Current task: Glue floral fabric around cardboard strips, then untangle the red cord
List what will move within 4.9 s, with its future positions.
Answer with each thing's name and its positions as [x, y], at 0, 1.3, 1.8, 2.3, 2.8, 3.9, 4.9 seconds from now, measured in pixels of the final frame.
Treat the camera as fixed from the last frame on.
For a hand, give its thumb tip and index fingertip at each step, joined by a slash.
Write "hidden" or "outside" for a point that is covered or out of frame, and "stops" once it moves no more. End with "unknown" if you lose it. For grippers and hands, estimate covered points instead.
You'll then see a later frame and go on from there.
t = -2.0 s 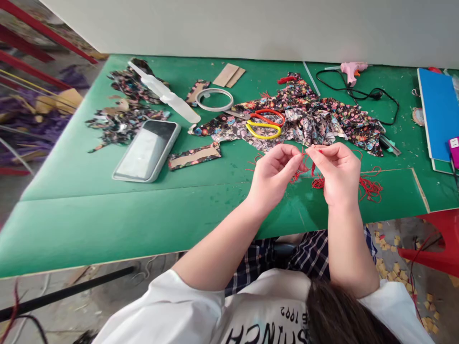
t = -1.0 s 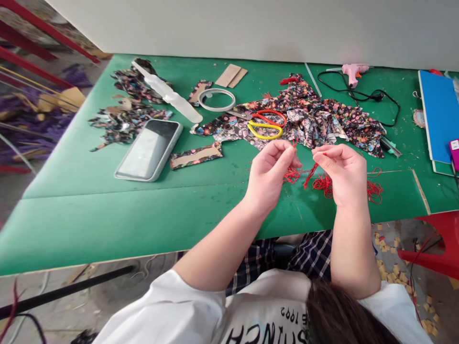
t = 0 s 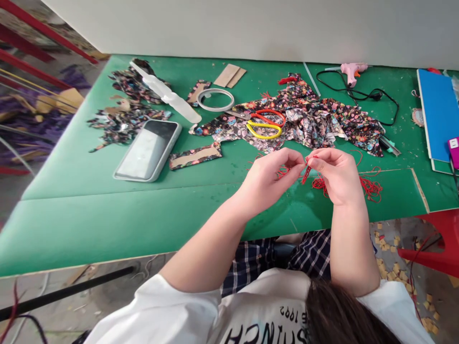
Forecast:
bundle of red cord strands: [307, 171] [311, 166] [340, 161] [336, 163] [305, 169] [302, 178] [303, 177]
left hand: [304, 167]/[302, 171] [308, 164]/[304, 170] [289, 164]/[288, 167] [278, 153]/[277, 158] [305, 159]/[297, 164] [305, 167]/[298, 170] [303, 169]/[306, 172]
right hand: [301, 162]/[313, 162] [317, 148]/[318, 153] [355, 141]/[354, 146] [340, 145]/[343, 146] [300, 158]/[302, 162] [301, 166]/[302, 170] [300, 165]/[307, 166]

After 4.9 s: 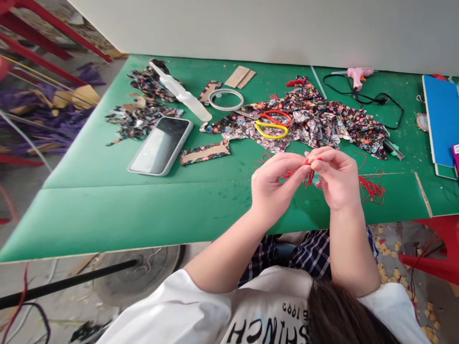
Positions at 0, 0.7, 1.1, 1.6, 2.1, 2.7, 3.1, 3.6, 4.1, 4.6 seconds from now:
bundle of red cord strands: [311, 175] [309, 173] [309, 179] [307, 177] [304, 176] [306, 174] [307, 175] [308, 170] [313, 169] [316, 157]
left hand: [310, 167]/[313, 171] [306, 165]/[311, 169] [308, 171]/[305, 179] [305, 169]/[300, 177] [304, 168]/[295, 176] [308, 164]/[301, 173] [304, 164]/[294, 173] [308, 161]/[306, 166] [317, 153]/[322, 163] [317, 159]/[313, 167]
right hand: [309, 163]/[314, 165] [305, 163]/[311, 163] [301, 173]/[308, 169] [297, 172]/[303, 168] [296, 170]/[301, 169] [301, 161]/[304, 164] [300, 162]/[302, 168] [308, 154]/[309, 161] [318, 151]/[317, 155] [314, 157]/[310, 152]

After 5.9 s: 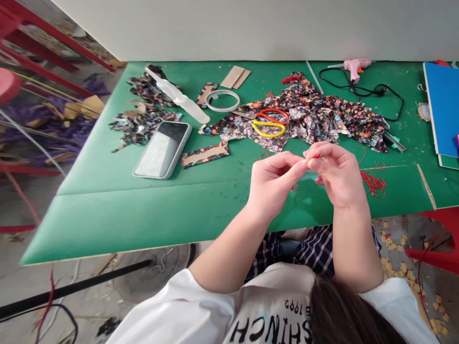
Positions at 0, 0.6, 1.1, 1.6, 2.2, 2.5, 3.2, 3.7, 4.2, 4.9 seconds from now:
bundle of red cord strands: [316, 158] [312, 157] [311, 156] [312, 156] [327, 158] [334, 158] [326, 158] [305, 162] [306, 164] [301, 164]
loose tangle of red cord: [289, 174] [289, 174] [289, 174] [281, 169] [292, 173] [289, 171] [284, 168] stops
left hand: [313, 163]/[309, 171] [310, 164]/[310, 171] [296, 171]/[295, 179] [276, 177]/[277, 183] [299, 170]/[300, 170] [298, 154]/[300, 157] [291, 148]/[291, 152] [282, 149]/[287, 153] [283, 154]/[281, 168] [287, 153]/[290, 154]
right hand: [304, 163]/[312, 160] [317, 143]/[321, 146] [328, 135]/[332, 138] [324, 140]/[329, 141] [342, 140]/[344, 140] [346, 139]/[347, 140] [333, 143]/[339, 142] [304, 150]/[311, 150] [308, 149]/[314, 150] [298, 151]/[303, 154]

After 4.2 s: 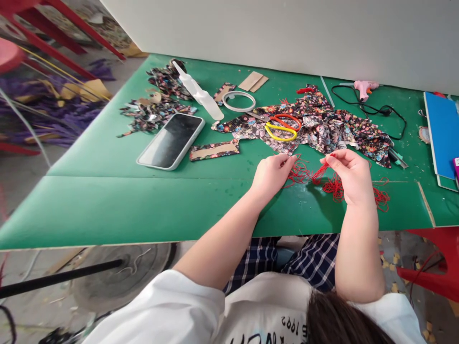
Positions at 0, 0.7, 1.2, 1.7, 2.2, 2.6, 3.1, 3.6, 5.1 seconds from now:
bundle of red cord strands: [321, 170] [315, 169] [308, 171] [308, 172] [308, 174] [313, 169] [308, 171] [307, 172] [313, 175]
left hand: [295, 158]/[291, 172] [303, 158]/[304, 159] [303, 163]/[306, 164] [305, 165]/[306, 165] [306, 168]/[305, 171] [295, 163]/[298, 158] [308, 159]/[310, 157] [297, 152]/[298, 147] [320, 164]/[316, 160]
right hand: [324, 156]/[329, 157] [314, 157]/[317, 160] [306, 160]/[308, 162] [307, 161]/[307, 163] [308, 161]/[308, 165] [315, 155]/[315, 159] [308, 158]/[309, 161] [308, 158]/[309, 161] [320, 155]/[318, 157]

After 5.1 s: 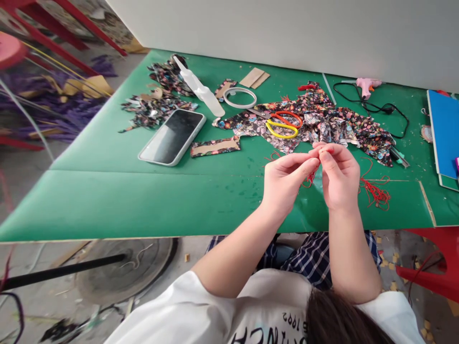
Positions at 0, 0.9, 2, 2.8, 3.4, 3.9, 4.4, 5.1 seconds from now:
bundle of red cord strands: [313, 172] [313, 166] [312, 171] [335, 164] [337, 162] [330, 163] [324, 163] [319, 170]
left hand: [321, 161]/[317, 157] [316, 159]/[314, 161] [314, 161]/[317, 162] [295, 199]/[300, 201] [306, 169]/[302, 171] [316, 159]/[313, 140] [322, 150]/[317, 152] [330, 161]/[313, 170]
right hand: [321, 152]/[319, 154] [318, 154]/[319, 154] [315, 155]/[318, 154] [346, 146]/[343, 147] [350, 145]/[347, 146] [338, 147]/[336, 149] [327, 148]/[327, 150] [318, 160]/[319, 160]

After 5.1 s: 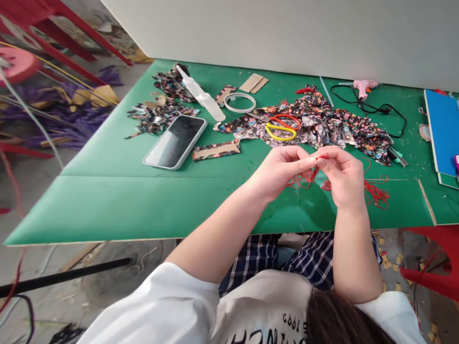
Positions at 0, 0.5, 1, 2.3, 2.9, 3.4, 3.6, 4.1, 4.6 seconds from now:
bundle of red cord strands: [315, 170] [311, 171] [310, 172] [313, 172] [324, 166] [332, 167] [331, 170] [317, 169] [327, 167]
left hand: [324, 161]/[309, 170] [319, 161]/[302, 171] [318, 159]/[299, 172] [319, 157]/[306, 175] [325, 161]/[327, 153] [326, 178]/[325, 178] [318, 188]/[317, 186] [320, 164]/[323, 158] [333, 168]/[330, 167]
right hand: [314, 160]/[315, 160] [310, 159]/[312, 159] [308, 159]/[311, 161] [312, 154]/[312, 158] [327, 149]/[324, 152] [356, 141]/[353, 145] [360, 138]/[357, 143] [330, 130]/[328, 137] [342, 117]/[335, 130]

